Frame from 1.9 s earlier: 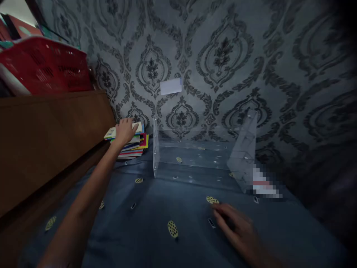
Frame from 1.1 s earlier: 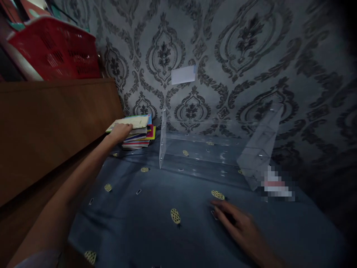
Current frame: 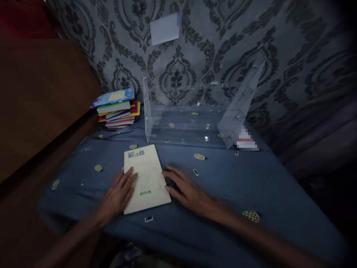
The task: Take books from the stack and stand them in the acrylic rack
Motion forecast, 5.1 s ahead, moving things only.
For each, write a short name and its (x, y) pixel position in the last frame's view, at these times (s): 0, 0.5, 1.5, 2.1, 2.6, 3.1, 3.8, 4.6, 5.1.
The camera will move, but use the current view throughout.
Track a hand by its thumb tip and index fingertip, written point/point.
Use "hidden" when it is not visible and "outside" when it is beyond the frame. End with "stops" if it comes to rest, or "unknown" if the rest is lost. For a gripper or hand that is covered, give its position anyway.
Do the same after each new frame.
cream and green paperback book: (145, 177) (180, 186) (180, 186) (180, 186) (180, 188) (180, 188) (174, 179) stops
left hand: (130, 189)/(136, 174) (153, 168)/(153, 155) (91, 227)/(95, 225) (115, 175)/(114, 165) (177, 166)/(180, 156) (193, 167)/(196, 159) (202, 191)/(211, 179) (202, 185)/(203, 178) (205, 179)/(201, 182)
right hand: (167, 188)/(161, 175) (209, 172)/(207, 158) (210, 196)/(203, 181) (194, 168)/(191, 158) (209, 161)/(201, 157) (212, 161)/(203, 158) (216, 163)/(207, 159) (218, 164)/(207, 158) (223, 166)/(212, 160)

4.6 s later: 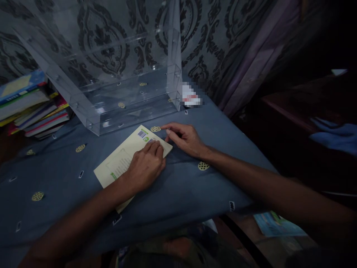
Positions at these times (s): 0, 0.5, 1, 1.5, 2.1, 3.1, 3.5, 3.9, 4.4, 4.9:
left hand: (162, 157)/(162, 149) (161, 151)/(159, 154) (156, 156)/(156, 145) (137, 149)/(131, 137) (159, 196)/(156, 170) (156, 186)/(155, 175) (158, 189)/(154, 179) (152, 178)/(156, 161) (147, 139)/(149, 129) (116, 143)/(119, 133)
right hand: (167, 131)/(158, 129) (170, 131)/(161, 129) (163, 146)/(155, 147) (151, 138)/(145, 138) (151, 142)/(144, 139) (157, 167)/(148, 170) (160, 180)/(147, 182) (164, 195)/(150, 197) (162, 198)/(152, 196) (163, 182)/(154, 185)

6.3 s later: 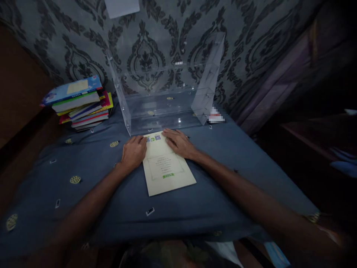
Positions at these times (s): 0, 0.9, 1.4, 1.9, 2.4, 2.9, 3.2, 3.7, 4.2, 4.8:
cream and green paperback book: (165, 159) (170, 161) (169, 163) (166, 166) (169, 164) (170, 163) (171, 162) (176, 161) (196, 144) (170, 163)
left hand: (144, 143)/(147, 140) (184, 180)/(191, 168) (184, 191)/(191, 186) (148, 206)/(162, 196) (150, 207)/(164, 197) (139, 172)/(161, 169) (148, 167)/(170, 170) (156, 172)/(165, 160) (163, 133)/(164, 146) (146, 153)/(142, 157)
right hand: (167, 140)/(161, 134) (168, 140)/(161, 133) (167, 145)/(161, 136) (170, 178)/(160, 166) (185, 214)/(175, 185) (186, 193)/(175, 174) (184, 191)/(174, 164) (206, 208)/(183, 166) (198, 164)/(187, 159) (181, 156)/(184, 158)

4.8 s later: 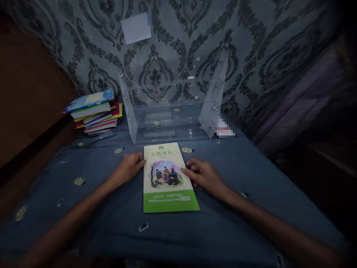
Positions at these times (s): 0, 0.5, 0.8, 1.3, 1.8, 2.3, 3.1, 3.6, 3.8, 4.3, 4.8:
left hand: (146, 161)/(142, 165) (145, 159)/(148, 153) (154, 157)/(158, 151) (172, 153)/(179, 148) (174, 153)/(181, 148) (176, 161)/(185, 158) (181, 195)/(193, 193) (184, 209)/(195, 207) (186, 217)/(184, 216) (164, 226)/(171, 214) (141, 224)/(152, 216)
right hand: (180, 169)/(184, 171) (181, 167)/(175, 161) (180, 168)/(174, 161) (181, 168)/(174, 161) (185, 165)/(176, 159) (191, 162)/(184, 148) (190, 163)/(183, 152) (186, 171)/(176, 165) (183, 192)/(168, 182) (181, 217)/(166, 197) (174, 237)/(157, 208)

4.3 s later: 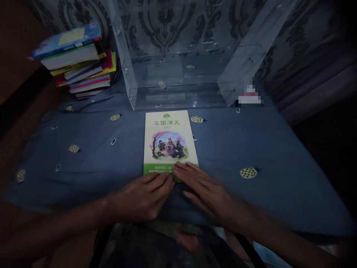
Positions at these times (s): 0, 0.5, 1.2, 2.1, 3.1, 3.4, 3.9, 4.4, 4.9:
left hand: (166, 196)/(174, 184) (143, 193)/(153, 185) (141, 192)/(154, 183) (147, 159)/(155, 149) (149, 126)/(155, 121) (148, 127)/(154, 121) (158, 149)/(166, 144) (170, 141)/(175, 138) (185, 128)/(192, 122)
right hand: (185, 188)/(170, 169) (176, 204)/(160, 179) (145, 145)/(141, 127) (174, 133)/(175, 111) (177, 144)/(178, 120) (183, 162)/(184, 136) (185, 165)/(186, 139) (184, 165)/(185, 139) (184, 165)/(183, 139)

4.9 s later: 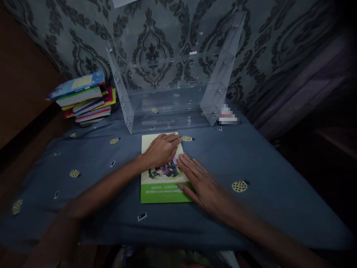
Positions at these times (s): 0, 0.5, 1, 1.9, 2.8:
cream and green paperback book: (164, 165) (164, 165) (164, 165) (163, 164) (182, 155)
left hand: (176, 148)/(182, 142) (165, 142)/(170, 135) (144, 149)/(147, 138) (151, 148)/(151, 138) (172, 116)/(173, 125)
right hand: (178, 183)/(175, 158) (178, 183)/(174, 158) (168, 166)/(167, 147) (164, 175)/(169, 155) (194, 130)/(182, 128)

